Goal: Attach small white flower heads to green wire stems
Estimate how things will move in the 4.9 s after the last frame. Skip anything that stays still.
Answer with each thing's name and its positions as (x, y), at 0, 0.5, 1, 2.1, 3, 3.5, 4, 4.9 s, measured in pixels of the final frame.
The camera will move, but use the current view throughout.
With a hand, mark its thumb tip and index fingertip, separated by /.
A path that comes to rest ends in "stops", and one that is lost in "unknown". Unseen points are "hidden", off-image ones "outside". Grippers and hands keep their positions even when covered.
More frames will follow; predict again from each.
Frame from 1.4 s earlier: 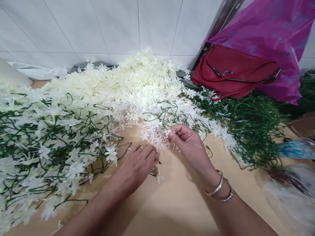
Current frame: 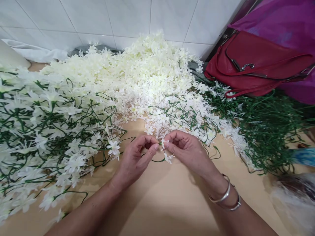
green wire stem with white flower: (157, 160) (155, 160) (157, 156) (152, 156) (153, 158) (81, 100) hidden hidden
left hand: (157, 144)/(156, 147) (156, 145)/(155, 147) (157, 143)/(158, 140) (154, 142)/(155, 146) (156, 145)/(157, 151) (97, 119)/(119, 107) (158, 148)/(164, 142) (155, 143)/(153, 141)
right hand: (162, 143)/(165, 144) (158, 142)/(162, 146) (162, 140)/(165, 142) (160, 143)/(163, 138) (159, 145)/(162, 145) (169, 134)/(169, 137) (163, 139)/(159, 140) (168, 143)/(168, 149)

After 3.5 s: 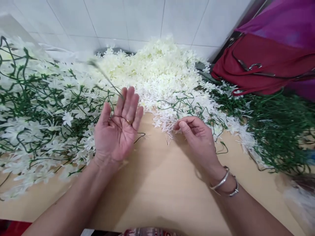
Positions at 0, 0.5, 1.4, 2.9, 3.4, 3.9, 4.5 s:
left hand: (116, 102)/(135, 93) (167, 135)/(174, 129) (165, 128)/(163, 128) (167, 131)/(165, 133) (169, 131)/(166, 129) (164, 128)/(160, 129) (174, 133)/(170, 136)
right hand: (178, 122)/(178, 125) (172, 128)/(168, 128) (176, 134)/(176, 139) (175, 132)/(176, 136) (174, 132)/(173, 136) (178, 126)/(181, 124) (170, 133)/(170, 131)

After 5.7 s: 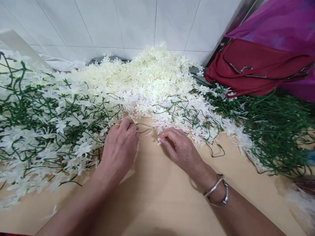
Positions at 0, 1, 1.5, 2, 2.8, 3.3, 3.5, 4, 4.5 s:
small white flower head: (159, 140) (175, 126) (173, 127) (180, 124) (188, 118) (182, 123) (174, 132) (172, 134) (163, 162)
green wire stem: hidden hidden hidden hidden (166, 101) (155, 138) (152, 149) (153, 157) (152, 155)
left hand: (136, 130)/(139, 132) (162, 116)/(163, 117) (145, 119)/(149, 114) (168, 116)/(171, 118) (161, 102)/(165, 95) (165, 130)/(159, 124) (158, 132)/(158, 133) (166, 153)/(166, 140) (156, 149)/(157, 150)
right hand: (163, 138)/(162, 143) (177, 127)/(177, 130) (174, 128)/(175, 130) (180, 124)/(181, 126) (188, 120)/(187, 122) (182, 123)/(183, 123) (176, 130)/(176, 132) (172, 132)/(173, 133) (161, 157)/(164, 160)

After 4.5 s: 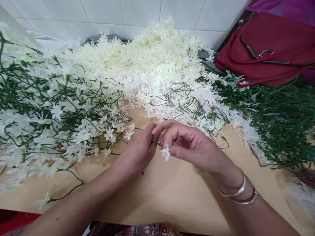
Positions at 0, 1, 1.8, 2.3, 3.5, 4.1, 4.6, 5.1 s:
small white flower head: (166, 153) (171, 130) (167, 130) (165, 131) (167, 133) (186, 163) stops
green wire stem: (154, 144) (149, 137) (155, 153) (154, 154) (156, 154) (167, 157) (161, 154) (161, 154)
left hand: (158, 139)/(159, 140) (167, 126)/(162, 132) (167, 131)/(163, 135) (166, 130)/(162, 136) (164, 132)/(162, 137) (173, 147)/(176, 147) (145, 121)/(148, 119) (149, 125)/(152, 122)
right hand: (165, 147)/(168, 150) (171, 128)/(171, 130) (166, 129)/(170, 131) (163, 127)/(167, 132) (163, 131)/(167, 134) (175, 123)/(175, 126) (179, 118)/(178, 121) (186, 113)/(187, 111)

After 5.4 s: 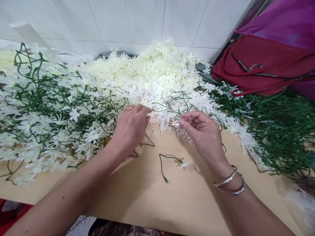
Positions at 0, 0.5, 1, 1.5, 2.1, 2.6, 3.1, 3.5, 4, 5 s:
small white flower head: hidden (152, 109) (153, 113) (166, 126) (167, 127) (164, 125) (168, 125) (169, 126) (170, 125) (173, 127)
left hand: (147, 116)/(151, 114) (145, 114)/(150, 113) (151, 116)/(151, 116) (166, 125)/(162, 126) (168, 128)/(165, 127) (167, 125)/(162, 124) (164, 129)/(163, 131) (168, 126)/(164, 128) (169, 128)/(167, 130) (168, 132)/(170, 131)
right hand: (179, 121)/(182, 118) (177, 136)/(173, 140) (173, 128)/(176, 129) (169, 128)/(175, 130) (167, 129)/(172, 131) (168, 129)/(170, 128) (168, 129)/(170, 133) (170, 127)/(172, 133) (170, 127)/(173, 131) (173, 126)/(178, 128)

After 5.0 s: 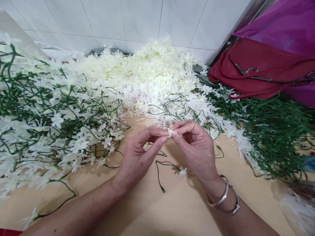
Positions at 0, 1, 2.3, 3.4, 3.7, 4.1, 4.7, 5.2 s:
small white flower head: (183, 172) outside (169, 182) (170, 179) (166, 180) (167, 175) stops
green wire stem: (158, 163) (179, 217) (152, 168) (154, 169) (152, 169) (154, 164) stops
small white flower head: (171, 133) (183, 125) (170, 143) (167, 141) (165, 143) (168, 140) (165, 141) (169, 140)
left hand: (166, 138)/(168, 137) (181, 205)/(186, 212) (166, 144)/(164, 147) (159, 143)/(162, 146) (159, 143)/(160, 147) (163, 143)/(164, 144) (161, 142)/(161, 146) (162, 142)/(165, 143)
right hand: (171, 131)/(177, 135) (179, 127)/(182, 125) (168, 143)/(170, 143) (165, 142)/(168, 142) (161, 144)/(168, 144) (165, 140)/(169, 140) (161, 141)/(166, 141) (173, 138)/(166, 132)

